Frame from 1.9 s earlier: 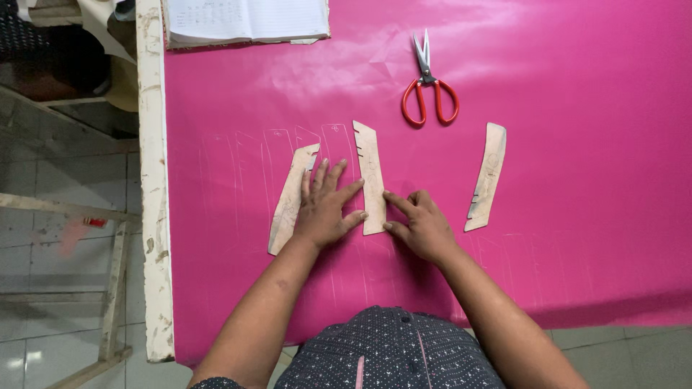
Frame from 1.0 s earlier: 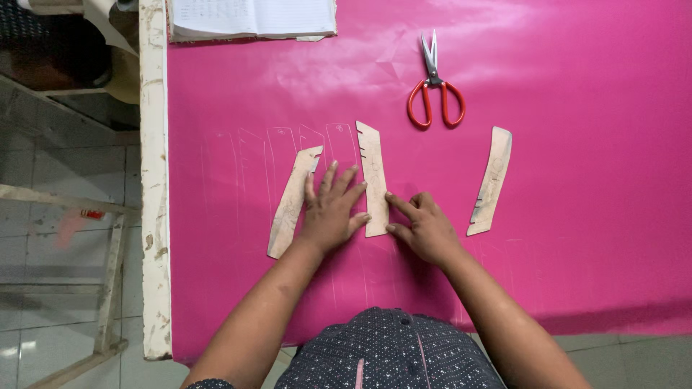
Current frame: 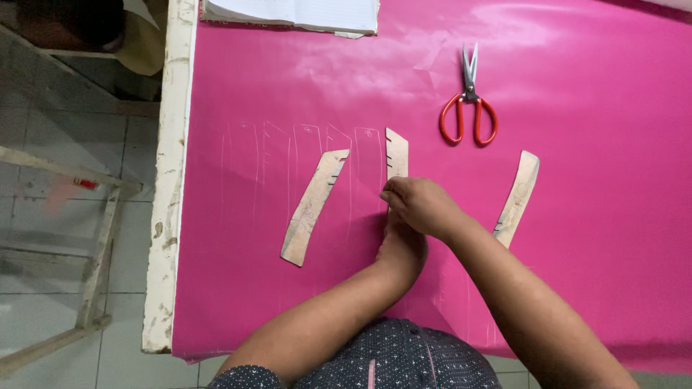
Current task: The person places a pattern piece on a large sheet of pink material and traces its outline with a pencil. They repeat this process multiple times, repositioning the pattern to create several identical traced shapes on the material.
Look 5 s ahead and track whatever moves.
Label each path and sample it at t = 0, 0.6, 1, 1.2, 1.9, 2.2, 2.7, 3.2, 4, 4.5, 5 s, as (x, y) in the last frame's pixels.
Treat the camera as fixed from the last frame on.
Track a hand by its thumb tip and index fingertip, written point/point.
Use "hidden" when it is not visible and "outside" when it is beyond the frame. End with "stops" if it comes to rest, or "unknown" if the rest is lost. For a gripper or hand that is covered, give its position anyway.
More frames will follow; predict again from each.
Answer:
notched cardboard pattern piece: (397, 173) (400, 182) (399, 182) (400, 182) (399, 183) (399, 184) (399, 186) (401, 190) (400, 188) (398, 182) (389, 170)
thin marking pencil: hidden (392, 163) (393, 152) hidden hidden hidden hidden (410, 250) (394, 200) hidden hidden
left hand: (407, 241)/(409, 222) (411, 225)/(395, 196) (411, 227)/(393, 198) (407, 229)/(397, 200) (408, 228)/(395, 199) (407, 232)/(396, 206) (393, 224)/(396, 212) (393, 233)/(398, 197) (385, 198)/(393, 200) (415, 230)/(396, 189) (375, 208)/(365, 185)
right hand: (383, 193)/(387, 192) (397, 158)/(398, 154) (397, 148)/(399, 145) (396, 137)/(398, 133) (395, 124)/(397, 122) (409, 130)/(411, 129) (421, 185)/(423, 181) (418, 257)/(419, 253) (400, 209)/(402, 203) unknown

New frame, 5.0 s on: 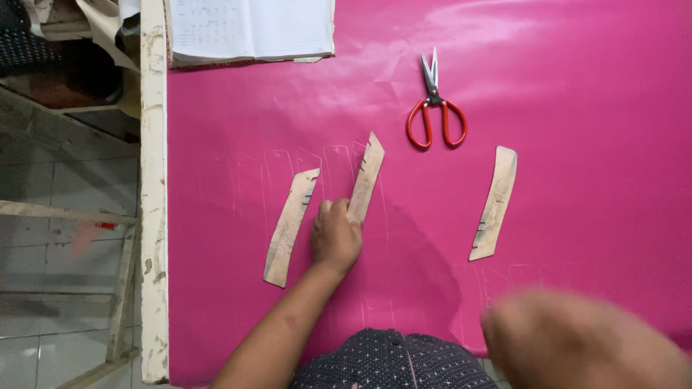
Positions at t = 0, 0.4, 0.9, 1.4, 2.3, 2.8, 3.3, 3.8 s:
notched cardboard pattern piece: (365, 182) (363, 196) (388, 198) (404, 195) stops
red-handled scissors: (434, 99) (434, 98) (454, 73) stops
left hand: (356, 220)/(345, 199) (352, 215)/(349, 205) (355, 211)/(353, 205) (398, 239)/(389, 189) stops
right hand: (492, 317)/(482, 287) (421, 151)/(421, 131) (421, 163)/(412, 171) (417, 216)/(424, 208) (415, 233)/(416, 216) stops

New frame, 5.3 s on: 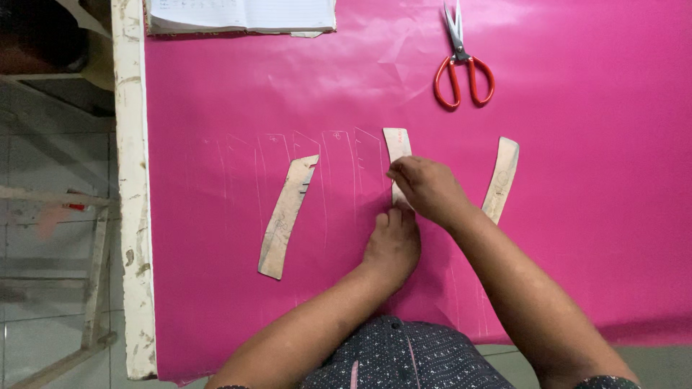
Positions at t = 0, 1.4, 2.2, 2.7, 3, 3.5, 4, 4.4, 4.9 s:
notched cardboard pattern piece: (398, 186) (403, 182) (405, 189) (404, 187) (405, 187) (405, 187) (403, 186) (401, 185) (442, 204)
notched cardboard pattern piece with gray smudges: (498, 189) (498, 189) (498, 189) (498, 189) (498, 189) (498, 189) (544, 196) (571, 202) (571, 202)
thin marking pencil: hidden hidden (401, 253) (402, 237) (401, 221) (400, 212) (416, 204) (427, 198) hidden
left hand: (408, 238)/(405, 217) (398, 222)/(400, 221) (395, 218)/(401, 199) (392, 203)/(400, 200) (395, 200)/(401, 200) (390, 200)/(402, 196) (396, 218)/(390, 179) (391, 217)/(391, 175) (385, 211)/(381, 169)
right hand: (389, 173)/(394, 171) (428, 236)/(429, 231) (406, 259)/(407, 253) (408, 242)/(410, 236) (407, 228)/(410, 222) (410, 215)/(411, 212) (499, 212)/(513, 196) (411, 202)/(414, 193) (477, 197)/(478, 177)

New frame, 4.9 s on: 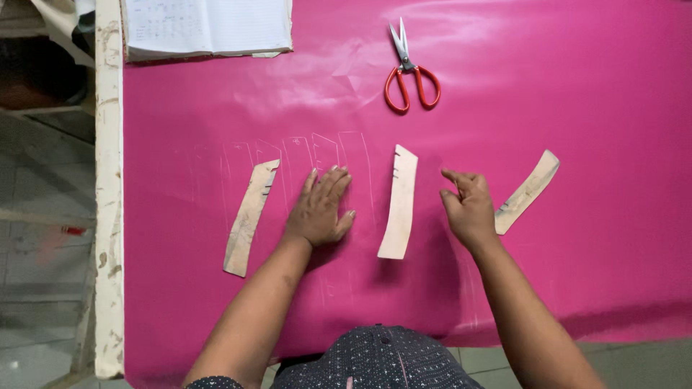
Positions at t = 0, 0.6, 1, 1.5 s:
notched cardboard pattern piece: (401, 202) (388, 191) stops
left hand: (352, 213)/(346, 174) (361, 218)/(353, 177) (377, 227)/(370, 181) (379, 240)/(371, 183)
right hand: (436, 195)/(437, 176) (392, 248)/(400, 205) (402, 228)/(401, 198) (401, 233)/(400, 201)

